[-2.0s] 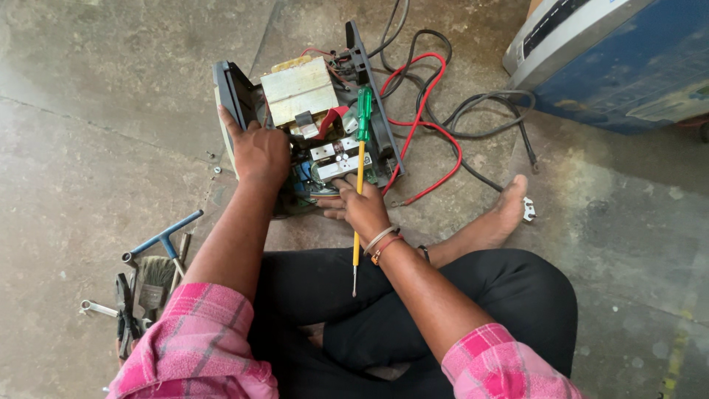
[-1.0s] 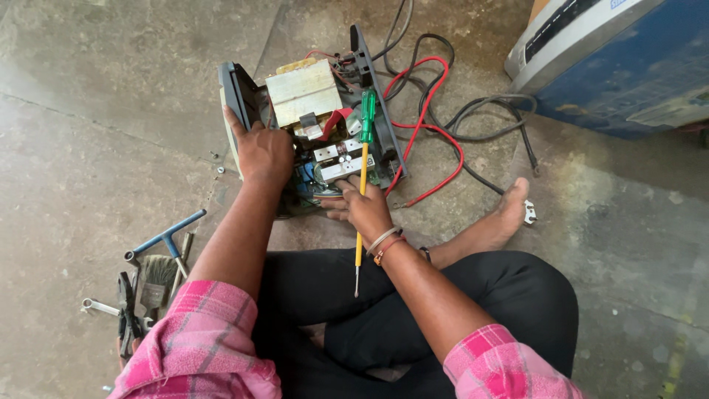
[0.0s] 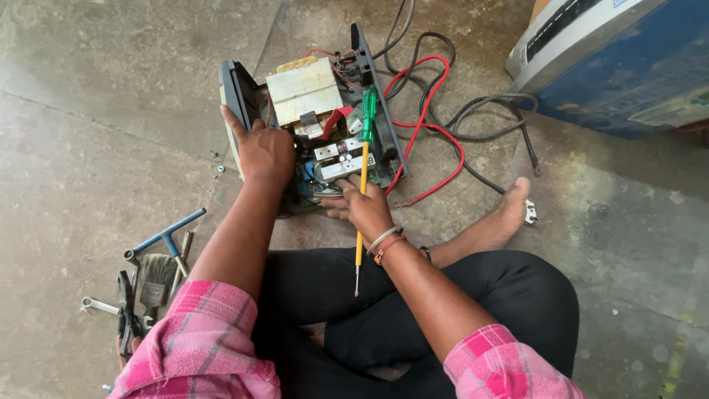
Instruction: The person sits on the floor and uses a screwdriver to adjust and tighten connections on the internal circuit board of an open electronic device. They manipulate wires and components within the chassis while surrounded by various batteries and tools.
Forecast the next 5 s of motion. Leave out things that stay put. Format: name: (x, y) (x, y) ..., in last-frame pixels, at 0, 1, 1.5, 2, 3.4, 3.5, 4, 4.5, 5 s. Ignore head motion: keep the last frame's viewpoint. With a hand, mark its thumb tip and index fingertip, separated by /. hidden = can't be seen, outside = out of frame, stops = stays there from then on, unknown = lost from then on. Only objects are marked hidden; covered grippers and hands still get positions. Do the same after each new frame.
yellow screwdriver with green handle: (363, 180) (365, 180) (365, 180) (365, 179) (369, 180) (367, 179) (376, 174) (358, 147) (284, 123)
left hand: (277, 141)/(276, 146) (278, 140)/(275, 144) (276, 139)/(274, 144) (278, 136)/(275, 139) (282, 139)/(280, 144) (282, 140)/(281, 146) (283, 135)/(281, 141) (274, 143)/(279, 135) (279, 167)/(274, 148)
right hand: (347, 187)/(339, 175) (347, 188)/(339, 175) (347, 186)/(340, 174) (348, 187)/(339, 176) (350, 185)/(340, 178) (349, 184)/(341, 177) (359, 171)/(360, 167) (345, 168)/(350, 161) (262, 143)/(259, 137)

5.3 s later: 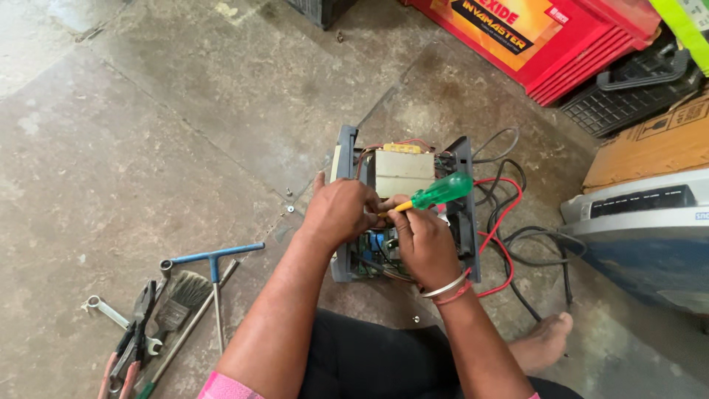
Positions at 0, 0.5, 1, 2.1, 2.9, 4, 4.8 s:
yellow screwdriver with green handle: (410, 204) (406, 206) (404, 207) (406, 202) (405, 207) (407, 207) (586, 275)
left hand: (378, 224)/(375, 210) (379, 224)/(374, 213) (376, 224)/(374, 213) (382, 219)/(381, 211) (370, 220)/(378, 208) (275, 217)/(259, 208) (275, 222)/(256, 216)
right hand: (393, 213)/(389, 204) (391, 213)/(386, 207) (387, 215)/(387, 208) (387, 209)/(387, 200) (390, 212)/(385, 206) (389, 210)/(394, 206) (589, 267)/(571, 260)

